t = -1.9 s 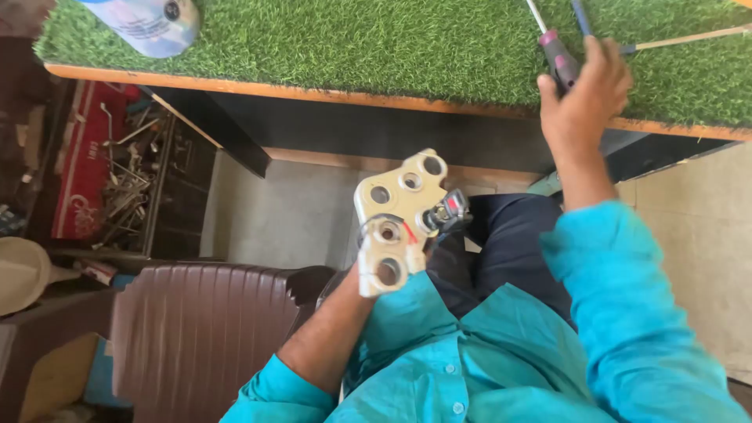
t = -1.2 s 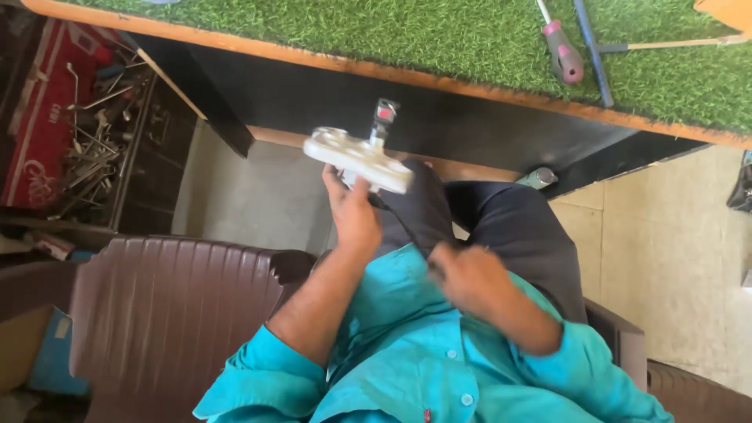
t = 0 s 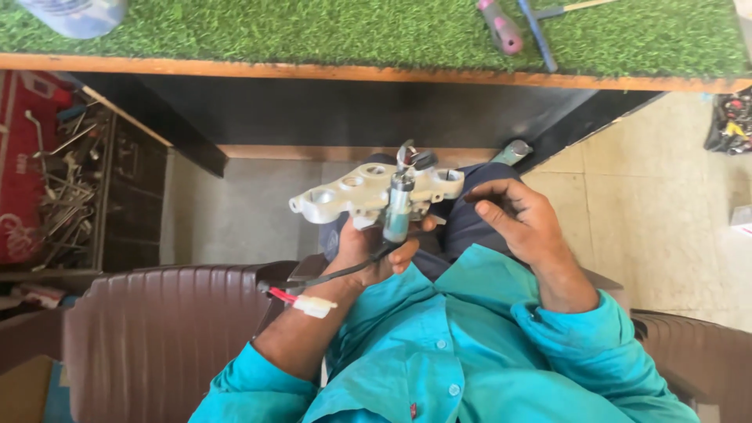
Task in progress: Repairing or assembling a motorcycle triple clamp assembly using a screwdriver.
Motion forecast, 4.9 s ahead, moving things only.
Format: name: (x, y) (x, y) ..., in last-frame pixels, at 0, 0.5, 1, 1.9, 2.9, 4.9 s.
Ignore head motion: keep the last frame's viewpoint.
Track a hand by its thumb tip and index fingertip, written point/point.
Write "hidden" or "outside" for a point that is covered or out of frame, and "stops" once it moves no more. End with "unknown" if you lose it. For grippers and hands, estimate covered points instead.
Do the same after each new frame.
silver triple clamp with ignition lock: (378, 193) (408, 227) (420, 234) (415, 204) (447, 201) (460, 267)
left hand: (367, 195)/(422, 200) (390, 219)/(433, 222) (409, 240)/(431, 204) (420, 240)/(401, 191) (417, 226)/(415, 204) (455, 264)/(441, 241)
right hand: (481, 209)/(476, 193) (455, 247)/(471, 191) (512, 217)/(523, 174) (442, 231)/(430, 212) (466, 232)/(470, 228) unknown

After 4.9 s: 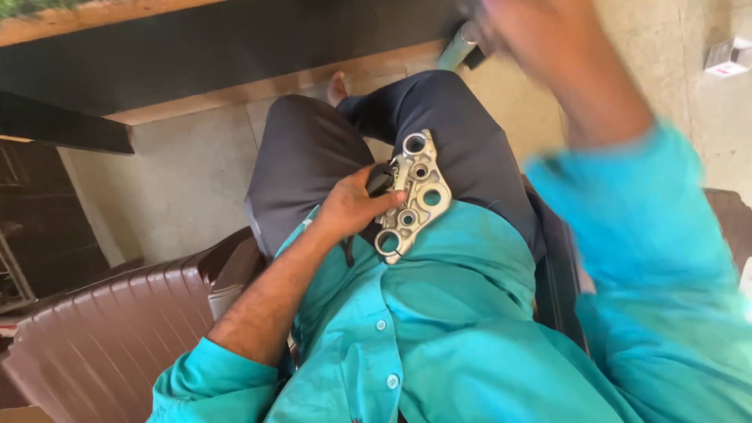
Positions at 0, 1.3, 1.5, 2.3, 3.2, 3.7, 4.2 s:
silver triple clamp with ignition lock: (411, 196) (402, 180) stops
long screwdriver with black and purple handle: hidden (546, 236) (545, 231) (539, 222) (554, 245) (560, 256) (576, 289)
left hand: (403, 197)/(387, 168) (392, 200)/(388, 156) (362, 158)/(389, 159) (394, 184)/(382, 172) stops

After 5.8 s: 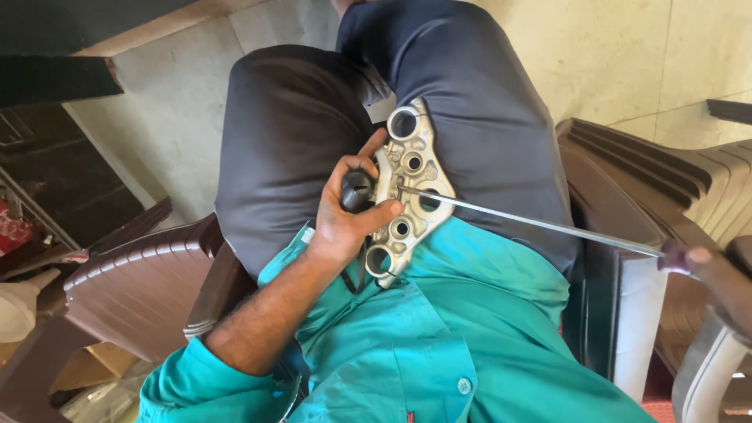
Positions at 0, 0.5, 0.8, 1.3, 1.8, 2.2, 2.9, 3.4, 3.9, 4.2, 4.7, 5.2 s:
silver triple clamp with ignition lock: (405, 192) (411, 199) (420, 202) (420, 199) (418, 200) (423, 214) (444, 206) (423, 216) (424, 194) (423, 192) (418, 194) (416, 196)
long screwdriver with black and purple handle: (611, 241) (614, 296) (608, 297) (591, 298) (582, 297) (573, 298) (595, 270) (596, 262) (588, 247) (577, 251) (563, 264) (544, 285)
left hand: (399, 207)/(377, 178) (401, 217)/(385, 184) (408, 223)/(393, 191) (411, 222)/(393, 192) (409, 222)/(391, 195) (414, 234)/(398, 207) (418, 200)/(415, 133) (420, 175)/(428, 155) (414, 159)/(427, 140) (414, 158)/(426, 137) (411, 160)/(421, 140) (407, 162)/(418, 144)
right hand: (729, 271)/(711, 261) (719, 350)/(690, 327) unknown

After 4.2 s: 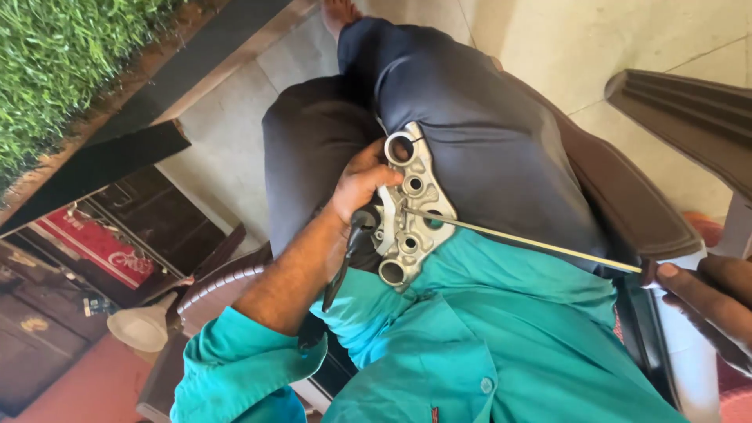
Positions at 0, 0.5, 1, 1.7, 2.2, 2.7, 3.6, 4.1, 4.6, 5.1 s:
silver triple clamp with ignition lock: (410, 209) (406, 210) (404, 212) (408, 216) (414, 224) (417, 223) (428, 245) (404, 248) (437, 244) (457, 266)
long screwdriver with black and purple handle: (597, 260) (591, 263) (591, 265) (621, 260) (619, 270) (675, 246) (546, 157) (415, 179) (526, 142) (547, 148)
left hand: (396, 175)/(412, 147) (395, 176)/(407, 149) (391, 179)/(404, 155) (396, 182)/(412, 153) (366, 172)/(395, 167) (412, 243)/(378, 186) (417, 307)/(356, 240) (418, 298)/(358, 243) (445, 338)/(378, 260) (432, 311)/(430, 318)
right hand: (670, 290)/(666, 267) (665, 305)/(658, 277) (653, 306)/(648, 293) (696, 300)/(694, 262) (681, 311)/(702, 271) (742, 312)/outside (489, 274)/(519, 237) (473, 271)/(497, 239) (491, 242)/(514, 208) (517, 261)/(492, 204)

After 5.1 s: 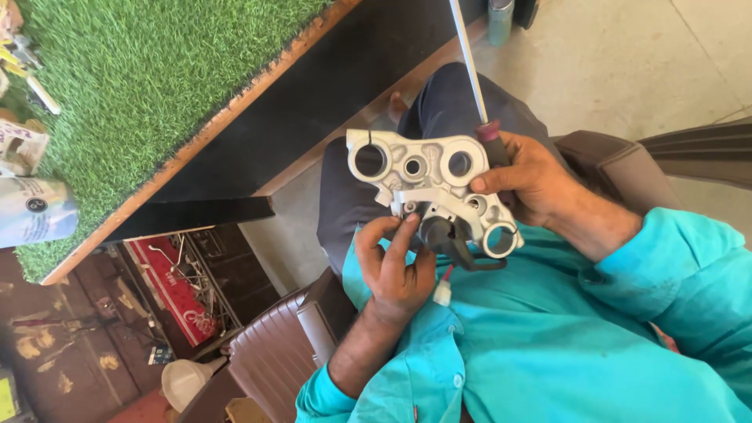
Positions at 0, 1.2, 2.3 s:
silver triple clamp with ignition lock: (432, 192) (393, 195) (306, 224)
long screwdriver with black and purple handle: (478, 96) (359, 163) outside
left hand: (418, 243)/(410, 216) (379, 200)/(404, 182) (322, 259)/(289, 175)
right hand: (476, 184)/(457, 154) (443, 205)/(449, 176) (708, 110)/outside

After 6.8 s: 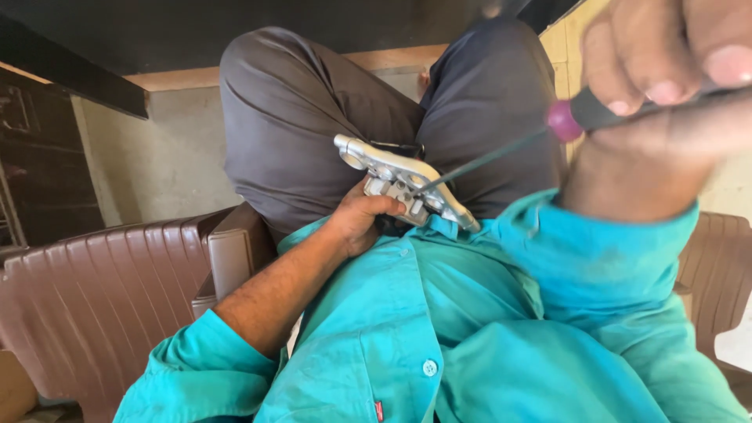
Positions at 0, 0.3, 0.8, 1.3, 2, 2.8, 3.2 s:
long screwdriver with black and purple handle: hidden (549, 105) (556, 91) (562, 134) (566, 113) (572, 121) (568, 110)

